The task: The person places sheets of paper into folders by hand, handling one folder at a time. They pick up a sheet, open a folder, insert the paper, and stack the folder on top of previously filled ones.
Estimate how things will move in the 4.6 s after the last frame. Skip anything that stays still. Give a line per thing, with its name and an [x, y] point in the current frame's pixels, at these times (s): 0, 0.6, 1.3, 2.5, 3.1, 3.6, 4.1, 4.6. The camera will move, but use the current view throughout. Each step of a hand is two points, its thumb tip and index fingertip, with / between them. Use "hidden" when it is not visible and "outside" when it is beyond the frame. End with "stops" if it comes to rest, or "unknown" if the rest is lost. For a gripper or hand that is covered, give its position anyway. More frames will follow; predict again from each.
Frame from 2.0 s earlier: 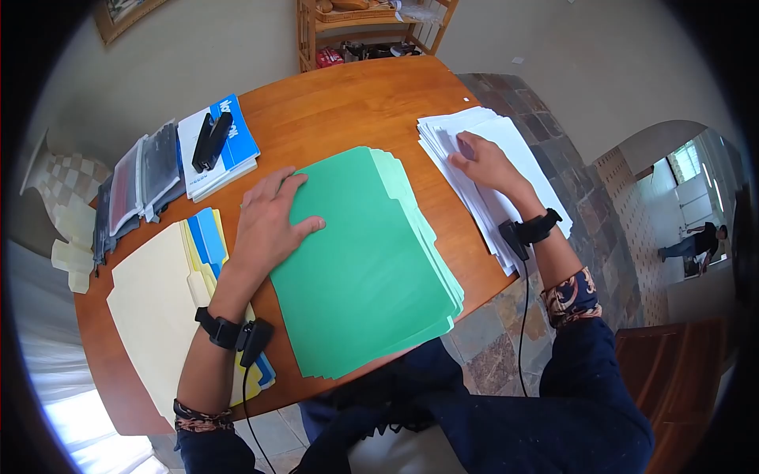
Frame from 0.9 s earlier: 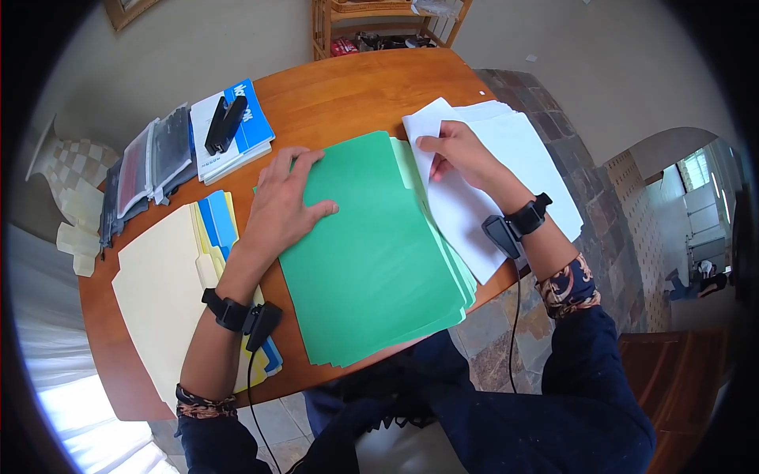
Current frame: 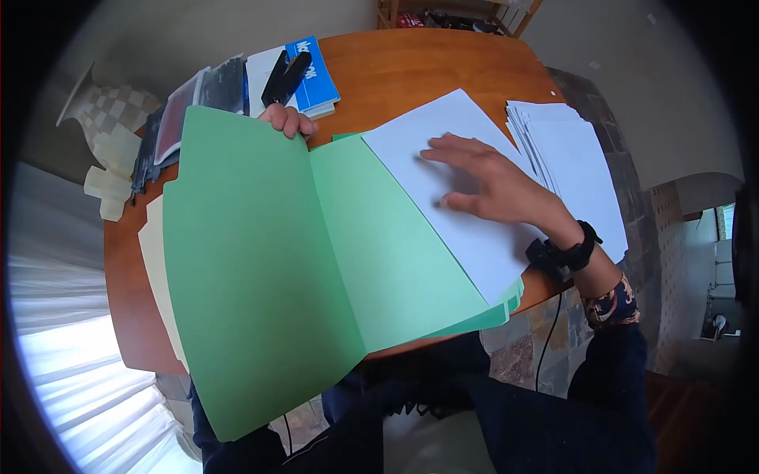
green file folder: [338, 249] [323, 245] [328, 240] [322, 245] [322, 253] [317, 259] stops
white paper sheet: [465, 196] [434, 215] [421, 229] [409, 231] [403, 240] [398, 242] stops
left hand: [260, 137]/[274, 129] [283, 137]/[286, 130] [274, 138]/[282, 130] [284, 126]/[288, 128] [281, 118]/[298, 113] [300, 88]/[315, 86] [297, 92]/[312, 88] [297, 86]/[315, 82]
right hand: [449, 196]/[430, 155] [405, 223]/[400, 168] [388, 242]/[375, 183] [357, 243]/[336, 179] [354, 242]/[333, 183] [351, 235]/[333, 180] [350, 235]/[325, 181] [346, 231]/[325, 173]

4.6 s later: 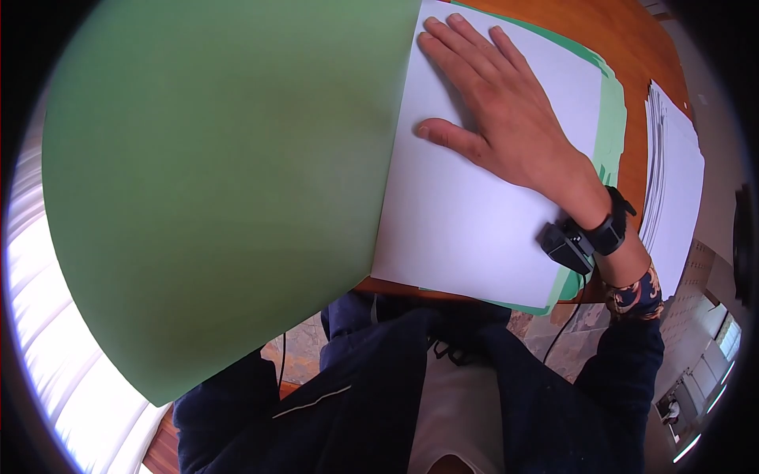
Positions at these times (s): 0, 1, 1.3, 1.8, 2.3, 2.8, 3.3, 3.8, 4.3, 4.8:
green file folder: [374, 148] [461, 168] [460, 170] [456, 171] [437, 129] hidden [237, 87] [244, 85] stops
left hand: outside [389, 3]/outside [383, 4]/outside [396, 15]/outside outside [445, 20]/[460, 12] [462, 284]/[476, 231] [444, 314]/[465, 225] [415, 92]/[406, 31] [436, 58]/[423, 8]
right hand: [426, 121]/[423, 38] outside [552, 39]/[555, 39] [551, 74]/[564, 70] [567, 41]/[560, 35] unknown

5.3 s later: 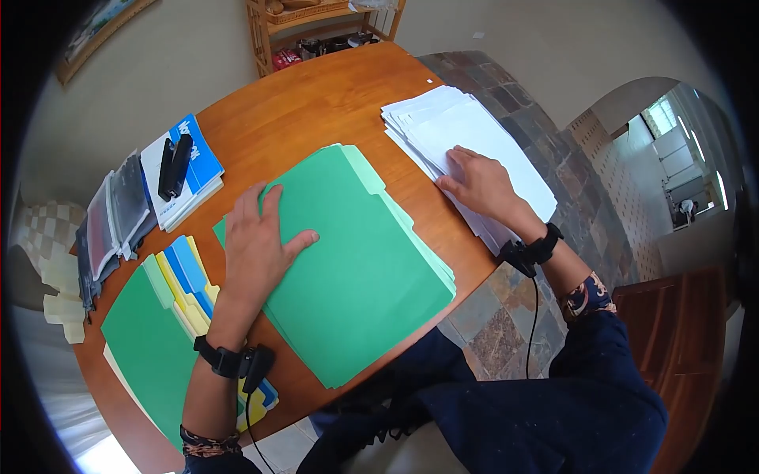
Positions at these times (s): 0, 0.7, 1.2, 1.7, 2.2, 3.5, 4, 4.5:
green file folder: [350, 267] [350, 259] [351, 256] [347, 255] [347, 256] [298, 300] [309, 302] [303, 291]
white paper sheets: [486, 166] [475, 167] [482, 176] [486, 179] [468, 172] [285, 300] [328, 268] [400, 230]
left hand: [306, 234]/[272, 186] [300, 227]/[268, 182] [288, 217]/[268, 175] [288, 215]/[269, 176] [280, 211]/[267, 178] [184, 232]/[196, 214] stops
right hand: [442, 181]/[454, 154] [449, 165]/[455, 151] [459, 156]/[467, 162] [468, 148]/[471, 157] [449, 129]/[460, 148] [326, 293]/[289, 244] [346, 254]/[323, 198] [392, 158]/[397, 105]

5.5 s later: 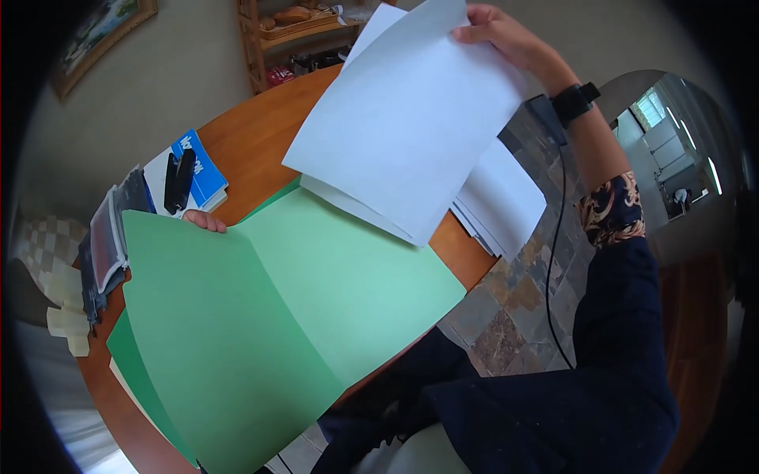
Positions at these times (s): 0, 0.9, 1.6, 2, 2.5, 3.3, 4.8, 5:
green file folder: [291, 308] [297, 310] [282, 320] [288, 314] [361, 265] [323, 279] [287, 220] [283, 216]
white paper sheets: [403, 124] [484, 194] [353, 272] [355, 268] [373, 268] [403, 266] hidden hidden
left hand: [187, 239]/[202, 225] [185, 242]/[200, 229] [205, 229]/[215, 220] [219, 212]/[228, 216] [229, 213]/[238, 207] [240, 201]/[238, 190] [213, 195]/[216, 183] [227, 194]/[227, 185]
right hand: [455, 35]/[443, 25] [439, 105]/[422, 105] [267, 213]/[278, 197] [266, 206]/[277, 195] [260, 203]/[267, 201] [267, 200]/[272, 196] [303, 106]/[286, 95] [306, 85]/[293, 89]

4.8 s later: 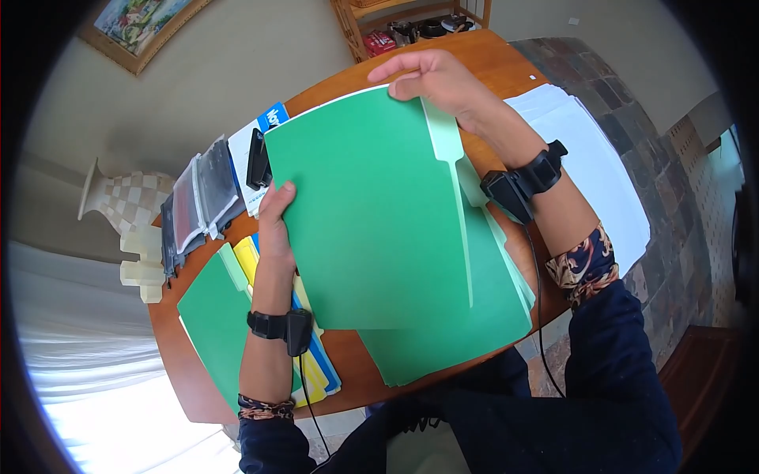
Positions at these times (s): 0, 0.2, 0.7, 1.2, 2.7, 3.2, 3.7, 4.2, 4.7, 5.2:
green file folder: [374, 213] [369, 208] [230, 310] [236, 342] [218, 326] stops
green file folder: [445, 338] [445, 338] [445, 338] [445, 338] [445, 338] [445, 338] [445, 338] [445, 338] [426, 286] [422, 290]
left hand: [295, 184]/[299, 167] [310, 184]/[311, 170] [176, 303]/[179, 292] [195, 338]/[199, 335] [378, 237]/[348, 188] [376, 239]/[351, 189] [376, 240]/[352, 192] [374, 238]/[347, 188] [374, 241]/[349, 186] [358, 230]/[342, 183]
right hand: [392, 94]/[372, 79] [394, 68]/[380, 70] [365, 127]/[364, 140] [370, 131]/[367, 138] [393, 100]/[390, 101] [535, 158]/[524, 110] [536, 162]/[533, 116] [540, 157]/[536, 112] [543, 154]/[539, 115] [542, 151]/[540, 106]

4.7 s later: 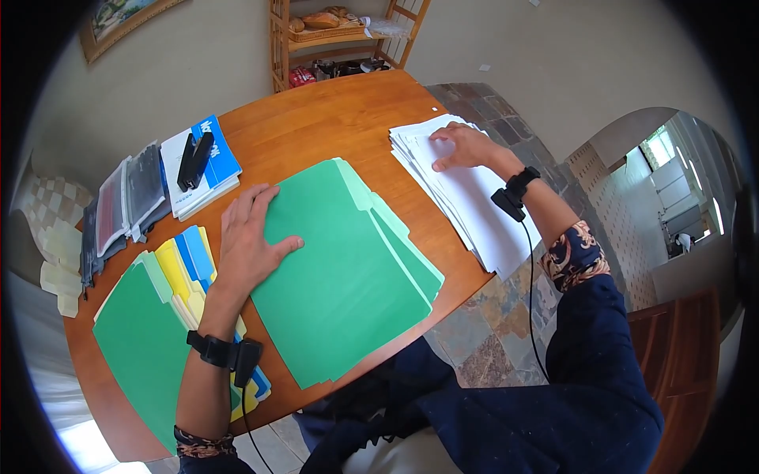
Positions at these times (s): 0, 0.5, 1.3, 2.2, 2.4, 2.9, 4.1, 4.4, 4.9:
green file folder: [342, 275] [339, 278] [334, 278] [312, 277] [284, 298] [265, 315] [254, 306] stops
white paper sheet: [478, 199] [478, 199] [482, 199] [491, 204] [463, 212] [339, 276] [304, 267] [317, 266] [317, 266]
left hand: [292, 243]/[273, 190] [278, 232]/[267, 188] [245, 219]/[246, 204] [216, 210]/[212, 211] [197, 207]/[201, 216] [184, 233]/[192, 215] [187, 228]/[196, 215] [189, 223]/[197, 215] [193, 215]/[198, 217]
right hand: [438, 170]/[437, 139] [438, 168]/[438, 133] [442, 164]/[441, 134] [453, 125]/[459, 125] [413, 119]/[421, 121] [273, 193]/[282, 194] [269, 251]/[245, 220] [292, 282]/[255, 249] [291, 283]/[256, 251]

